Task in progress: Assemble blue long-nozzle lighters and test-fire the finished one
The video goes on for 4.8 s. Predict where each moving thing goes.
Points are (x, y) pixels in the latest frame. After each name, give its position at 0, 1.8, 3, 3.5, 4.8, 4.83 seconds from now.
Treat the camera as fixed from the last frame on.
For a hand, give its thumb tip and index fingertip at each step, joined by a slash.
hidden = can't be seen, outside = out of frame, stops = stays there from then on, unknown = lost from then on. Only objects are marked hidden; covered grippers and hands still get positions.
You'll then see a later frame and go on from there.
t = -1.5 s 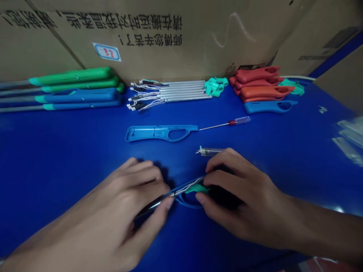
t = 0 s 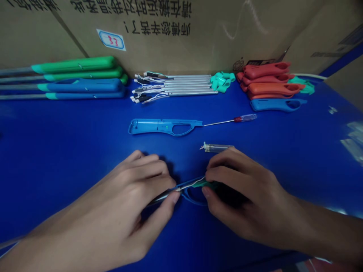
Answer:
open blue long-nozzle lighter with green trigger: (190, 189) (192, 195) (191, 181) (201, 191) (189, 195) (189, 194)
left hand: (174, 195)/(179, 200) (179, 199)/(179, 201) (176, 184)/(187, 180) (188, 191)/(198, 188) (177, 193)/(185, 190) (177, 193)/(185, 190)
right hand: (208, 188)/(206, 189) (209, 193)/(199, 195) (207, 182)/(197, 188) (219, 197)/(208, 193) (218, 195)/(208, 198) (217, 194)/(208, 197)

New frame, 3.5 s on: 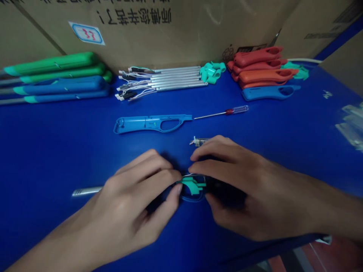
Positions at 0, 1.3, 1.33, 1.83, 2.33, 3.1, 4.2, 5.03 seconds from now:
open blue long-nozzle lighter with green trigger: (190, 187) (179, 191) (179, 191) (180, 191) (180, 192) (173, 191) (174, 204) (180, 204)
left hand: (177, 188)/(187, 184) (168, 191)/(175, 187) (167, 191)/(175, 187) (173, 187)/(178, 189) (175, 189)/(179, 194) (153, 191)/(160, 178) (150, 200)/(158, 179) (153, 200)/(165, 186)
right hand: (209, 192)/(198, 189) (208, 190)/(198, 194) (207, 189)/(198, 193) (207, 192)/(200, 193) (196, 208)/(182, 190) (196, 207)/(184, 193) (211, 191)/(186, 181) (193, 185)/(185, 221)

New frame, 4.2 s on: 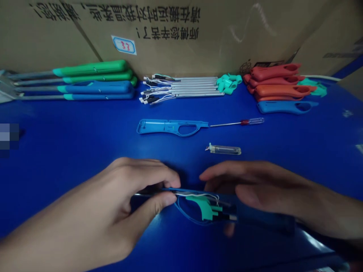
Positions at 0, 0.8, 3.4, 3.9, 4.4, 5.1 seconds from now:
open blue long-nozzle lighter with green trigger: (193, 204) (197, 205) (149, 172) (242, 182) (229, 175) (197, 185)
empty blue lighter shell half: (172, 127) (172, 127) (172, 127) (177, 127) (182, 118) (182, 118)
left hand: (168, 198)/(175, 179) (171, 198)/(183, 186) (190, 206)/(196, 225) unknown
right hand: (234, 195)/(206, 183) (210, 189)/(200, 224) unknown

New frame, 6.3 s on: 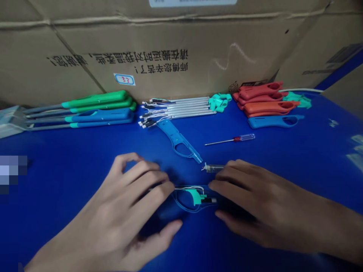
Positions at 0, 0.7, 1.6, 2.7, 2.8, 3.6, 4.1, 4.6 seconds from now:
open blue long-nozzle lighter with green trigger: (188, 196) (184, 197) (184, 198) (183, 197) (183, 197) (180, 198) stops
left hand: (177, 214)/(180, 193) (158, 199)/(167, 196) (156, 200)/(158, 193) (156, 194)/(159, 198) (156, 194)/(160, 198) (164, 203)/(173, 196) (165, 205)/(171, 200) (163, 200)/(167, 197)
right hand: (221, 207)/(209, 193) (223, 204)/(210, 195) (222, 207)/(214, 195) (221, 204)/(211, 193) (221, 204)/(210, 194) (221, 203)/(214, 187) (228, 176)/(217, 174) (226, 180)/(216, 175)

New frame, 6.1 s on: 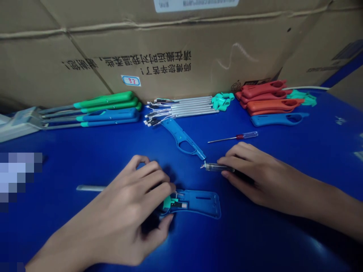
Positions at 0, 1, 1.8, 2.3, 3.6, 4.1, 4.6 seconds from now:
open blue long-nozzle lighter with green trigger: (167, 201) (172, 206) (171, 206) (170, 206) (173, 207) stops
clear lighter gas tank: (217, 167) (213, 179) (212, 188) (212, 187) (218, 179) (215, 174) (210, 182)
left hand: (172, 208)/(178, 198) (167, 210)/(170, 213) (168, 210)/(172, 211) (171, 210)/(173, 210) (172, 202)/(168, 210) (189, 208)/(178, 206) (193, 217)/(178, 206)
right hand: (227, 172)/(226, 177) (225, 185)/(215, 179) (226, 194)/(217, 191) (226, 194)/(214, 187) (226, 181)/(216, 180) (224, 181)/(214, 178) (224, 191)/(211, 183)

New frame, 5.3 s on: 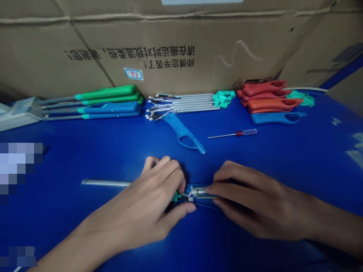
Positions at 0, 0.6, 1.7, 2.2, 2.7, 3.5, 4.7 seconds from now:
left hand: (193, 204)/(180, 195) (184, 193)/(179, 200) (184, 186)/(182, 193) stops
right hand: (220, 201)/(206, 193) (219, 202)/(211, 198) (219, 197)/(208, 193) (219, 197)/(208, 193) (219, 198)/(208, 192) (219, 199)/(208, 191) (219, 196)/(204, 183)

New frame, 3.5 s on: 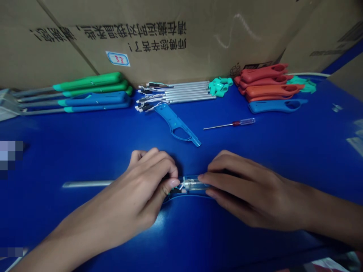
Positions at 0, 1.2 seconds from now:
right hand: (213, 193)/(201, 186) (213, 190)/(198, 177)

